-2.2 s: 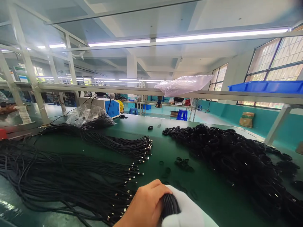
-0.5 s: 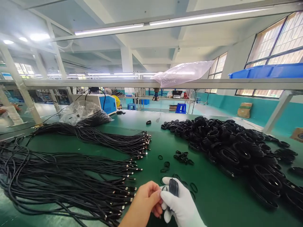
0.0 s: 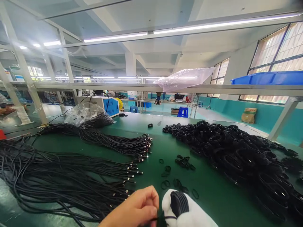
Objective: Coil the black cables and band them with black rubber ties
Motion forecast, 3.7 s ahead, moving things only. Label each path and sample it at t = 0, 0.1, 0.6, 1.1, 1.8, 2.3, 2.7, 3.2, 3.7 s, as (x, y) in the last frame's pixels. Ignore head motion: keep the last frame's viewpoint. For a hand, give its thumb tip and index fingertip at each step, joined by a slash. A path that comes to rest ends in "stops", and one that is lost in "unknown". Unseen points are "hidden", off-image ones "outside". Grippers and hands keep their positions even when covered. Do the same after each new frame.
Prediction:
black cable: (179, 204) (176, 202) (165, 209) (181, 211) (171, 214) (170, 215) (166, 210) (165, 200) (161, 206)
black rubber tie: (164, 218) (168, 218) (170, 221) (171, 225) hidden hidden hidden (164, 198) hidden
left hand: (156, 216)/(154, 215) outside outside/(170, 203) (164, 219)/outside (159, 198)/(172, 198) (156, 201)/(172, 199) (155, 194)/(167, 193) (155, 191)/(165, 181) (152, 197)/(165, 186)
right hand: (165, 219)/(165, 210) (168, 222)/(165, 205) outside/(158, 204) (166, 219)/(167, 202) (166, 212)/(158, 207) (167, 196)/(162, 216) (169, 193)/(155, 209) (168, 187)/(151, 207) (163, 208)/(154, 197)

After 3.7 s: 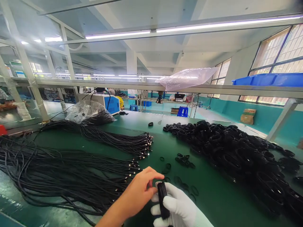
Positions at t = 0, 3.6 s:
left hand: (154, 191)/(167, 181) (146, 193)/(152, 198)
right hand: (165, 201)/(156, 191) (158, 220)/outside

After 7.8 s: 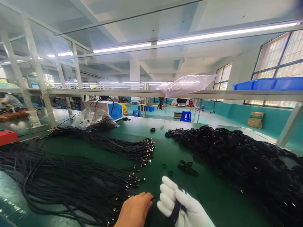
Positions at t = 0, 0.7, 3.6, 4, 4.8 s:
black cable: (176, 209) (165, 221) (167, 225) (170, 219) outside
left hand: (151, 203)/(156, 210) (165, 224)/(157, 214) (155, 218)/(167, 221) (160, 213)/(163, 202) (162, 213)/(167, 206)
right hand: (179, 193)/(167, 182) outside outside/(155, 215) (164, 222)/(155, 222) outside

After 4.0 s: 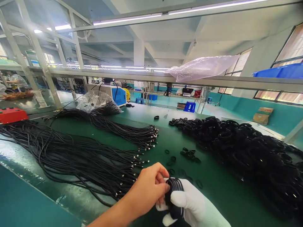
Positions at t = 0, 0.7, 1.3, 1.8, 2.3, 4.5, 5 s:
black cable: (175, 197) (170, 203) (170, 196) (168, 202) (175, 193) (180, 187) (168, 193)
left hand: (164, 191)/(167, 182) (165, 191)/(170, 186) (167, 215)/(165, 212) (156, 190)/(165, 191) (158, 174)/(160, 172) (152, 212)/(159, 216) (165, 222)/(171, 187)
right hand: (171, 200)/(160, 198) (163, 203)/(155, 202) (168, 187)/(162, 190) (162, 200)/(155, 204) (172, 185)/(166, 183) (174, 201)/(169, 186) (160, 215)/(156, 177)

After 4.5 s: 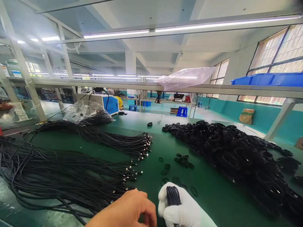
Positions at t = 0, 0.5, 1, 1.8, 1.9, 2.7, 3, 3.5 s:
black cable: (173, 199) (162, 206) (174, 209) (165, 213) (164, 211) (158, 202) (158, 196) (157, 202)
left hand: outside outside/(165, 200) (154, 213)/(153, 224) (152, 197)/(167, 194) (152, 196)/(167, 194) (154, 197)/(162, 188) (157, 199)/(154, 199) (145, 199)/(157, 190)
right hand: (168, 215)/(163, 198) outside/(150, 190) (160, 216)/(160, 201) (165, 201)/(156, 212) (165, 212)/(153, 211) (159, 191)/(149, 191) (156, 213)/(152, 188) (155, 223)/(149, 197)

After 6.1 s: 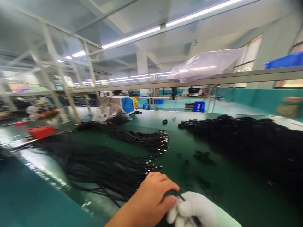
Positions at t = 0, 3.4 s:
black cable: (183, 199) (189, 194)
left hand: (173, 193)/(182, 191) (180, 187)/(180, 191)

